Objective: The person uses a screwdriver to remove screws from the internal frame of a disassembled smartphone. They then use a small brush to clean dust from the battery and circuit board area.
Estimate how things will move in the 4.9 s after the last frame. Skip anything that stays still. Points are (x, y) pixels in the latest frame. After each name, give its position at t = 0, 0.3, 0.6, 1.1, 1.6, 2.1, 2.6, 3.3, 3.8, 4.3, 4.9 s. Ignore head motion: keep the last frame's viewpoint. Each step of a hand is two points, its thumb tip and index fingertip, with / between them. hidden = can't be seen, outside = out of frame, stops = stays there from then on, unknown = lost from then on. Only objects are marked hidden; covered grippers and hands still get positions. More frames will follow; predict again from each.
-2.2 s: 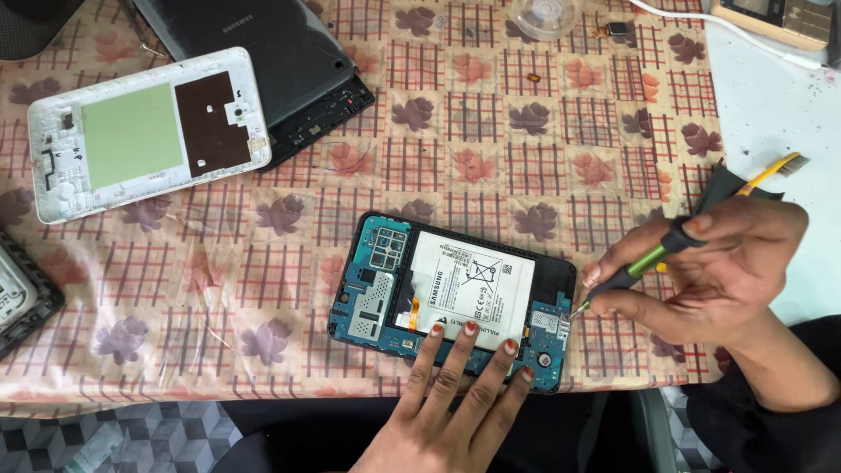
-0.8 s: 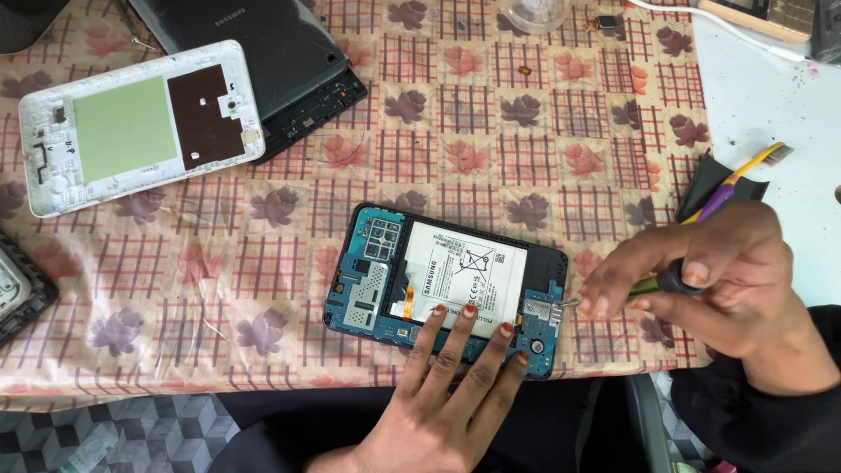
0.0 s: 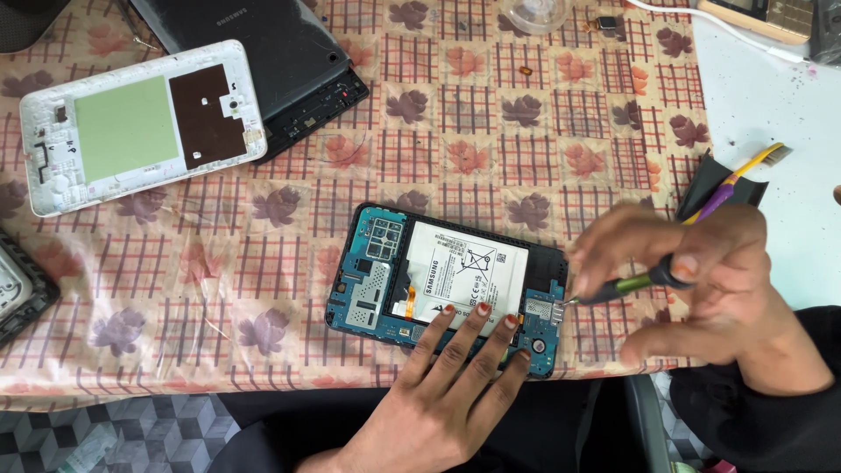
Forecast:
green and black precision screwdriver: (628, 285) (626, 279) (638, 265) (635, 275) (614, 266) (653, 282) (704, 246) (695, 249) (608, 279) (612, 278) (616, 280)
left hand: (502, 409)/(514, 360) (505, 410)/(516, 363) (506, 408)/(517, 362) (508, 407)/(516, 360) (492, 332)/(509, 313) (516, 290)/(552, 279) (527, 304)/(567, 271) (529, 304)/(556, 272) (524, 393)/(520, 334) (532, 398)/(523, 332) (533, 398)/(523, 337)
right hand: (647, 343)/(677, 259) (633, 331)/(676, 240) (653, 281)/(689, 231) (630, 305)/(669, 245) (609, 298)/(641, 235) (657, 300)/(706, 259) (689, 253)/(755, 195) (678, 250)/(710, 206) (613, 302)/(654, 245) stops

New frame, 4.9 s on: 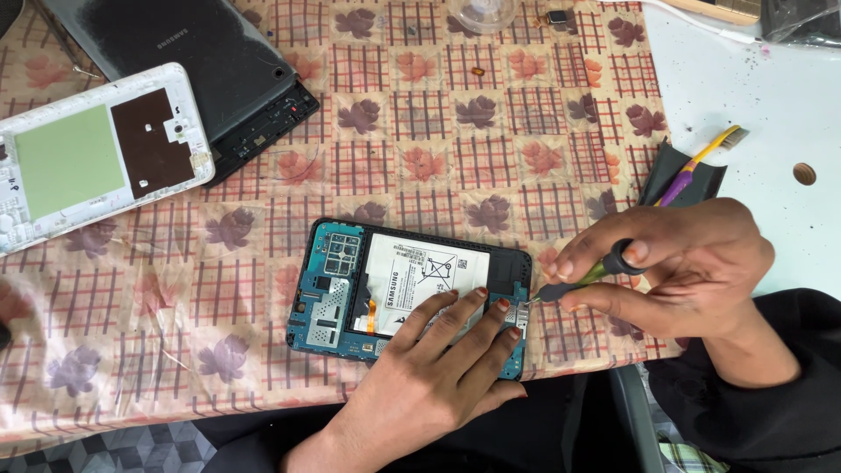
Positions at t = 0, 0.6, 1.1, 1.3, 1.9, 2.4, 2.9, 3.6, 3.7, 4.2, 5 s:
green and black precision screwdriver: (587, 276) (589, 283) (595, 279) (596, 271) (588, 283) (588, 270) (604, 271) (630, 239) (634, 237) (622, 233) (616, 238)
left hand: (520, 398)/(506, 338) (522, 399)/(507, 338) (523, 398)/(509, 338) (524, 399)/(509, 338) (521, 395)/(507, 334) (521, 315)/(518, 300) (503, 309)/(511, 288) (505, 323)/(519, 292) (503, 316)/(518, 294) (523, 301)/(517, 272) (521, 300)/(511, 273)
right hand: (591, 303)/(620, 240) (594, 309)/(618, 257) (591, 308)/(623, 244) (577, 305)/(645, 227) (597, 284)/(622, 240) (596, 276)/(626, 232) (611, 286)/(637, 241) (641, 236)/(712, 177) (644, 238)/(715, 174) (635, 230)/(708, 175) (630, 239)/(698, 183)

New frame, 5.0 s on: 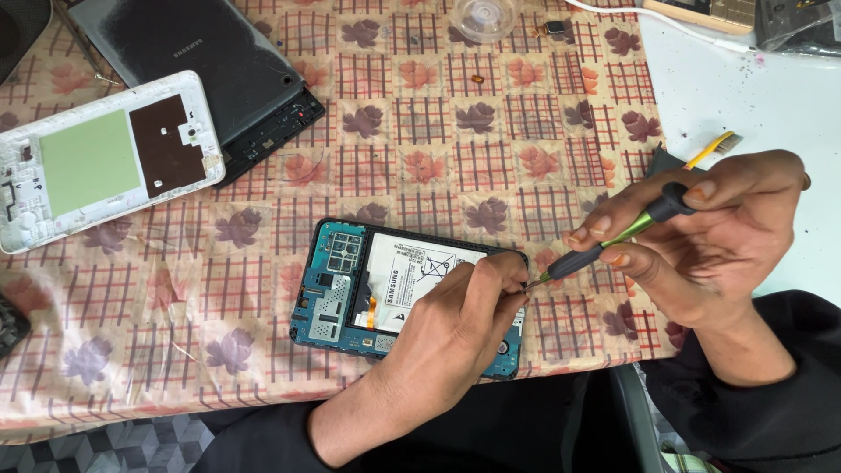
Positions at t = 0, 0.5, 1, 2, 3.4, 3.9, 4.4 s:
green and black precision screwdriver: (612, 240) (601, 238) (598, 225) (388, 251) (359, 287) (345, 275) (357, 292)
left hand: (519, 301)/(509, 274) (521, 302)/(509, 277) (497, 310)/(476, 257) (369, 336)/(332, 296) (377, 336)/(329, 267) (370, 338)/(324, 267) (372, 332)/(304, 254)
right hand: (626, 242)/(691, 186) (614, 243)/(674, 182) (601, 249)/(666, 176) (399, 273)/(406, 181) (372, 318)/(350, 259) (333, 300)/(330, 224) (368, 325)/(357, 279)

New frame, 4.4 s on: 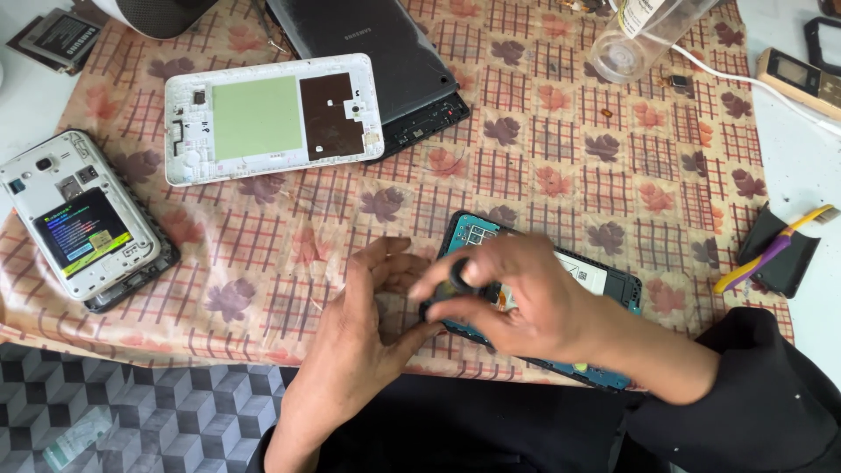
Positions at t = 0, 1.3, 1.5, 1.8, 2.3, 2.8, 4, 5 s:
green and black precision screwdriver: (448, 285) (478, 199) (478, 197) (476, 191) (470, 197) (544, 151) (546, 152) (529, 165)
left hand: (438, 327)/(395, 240) (472, 329)/(438, 252) (463, 324)/(436, 256) (426, 246)/(430, 228) (442, 239)/(438, 209) (432, 230)/(425, 214) (413, 223)/(428, 210) (416, 225)/(417, 212)
right hand: (443, 318)/(462, 272) (466, 220)/(511, 143) (474, 202)/(501, 154) (463, 204)/(497, 145) (468, 212)/(501, 157) (532, 156)/(606, 80) (533, 162)/(604, 96) (526, 178)/(582, 106)

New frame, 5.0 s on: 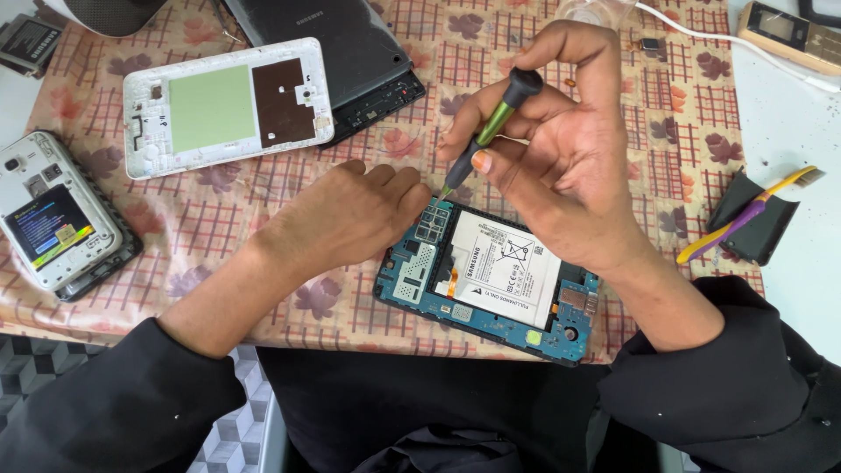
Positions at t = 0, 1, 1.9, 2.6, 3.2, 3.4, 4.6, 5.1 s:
green and black precision screwdriver: (484, 139) (558, 141) (618, 100) (622, 97) (617, 103) (615, 102) (626, 110) (698, 301)
left hand: (396, 209)/(395, 195) (464, 205)/(441, 204) (511, 187)/(530, 139) (511, 181)/(540, 139) (529, 197)/(541, 110) (530, 199)/(544, 114) (537, 231)/(548, 117) (531, 373)/(602, 296)
right hand: (485, 153)/(528, 74) (546, 144)/(636, 71) (610, 109)/(763, 14) (621, 105)/outside (610, 119)/(727, 49) (611, 125)/(715, 64) (622, 123)/(717, 53) (677, 307)/(763, 257)

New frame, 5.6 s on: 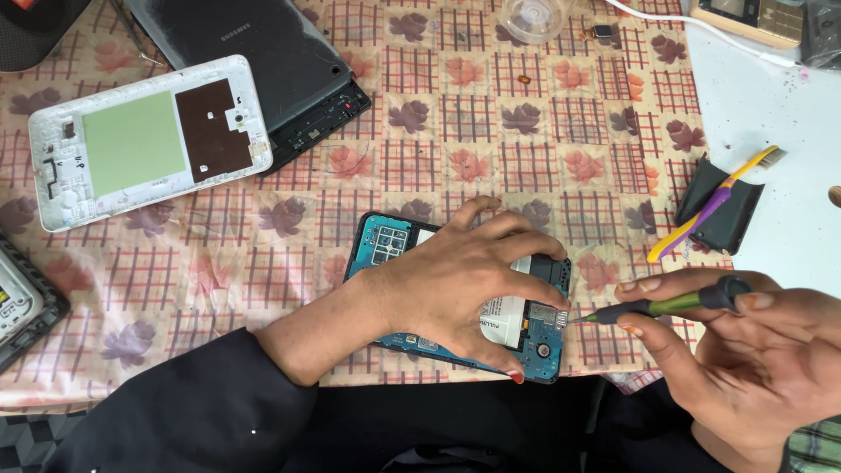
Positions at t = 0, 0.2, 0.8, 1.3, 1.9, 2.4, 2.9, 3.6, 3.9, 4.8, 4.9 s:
green and black precision screwdriver: (660, 306) (652, 312) (655, 311) (657, 307) (682, 325) (684, 328) (677, 331) (683, 335) (676, 329) (626, 362) (628, 335)
right hand: (643, 324)/(717, 272) (638, 328)/(719, 284) (641, 326)/(699, 279) (643, 321)/(742, 273) (672, 316)/(790, 300) (676, 322)/(797, 317) (671, 325)/(768, 312) (675, 328)/(789, 318) (670, 327)/(778, 305) (617, 386)/(634, 318) (613, 354)/(664, 311)

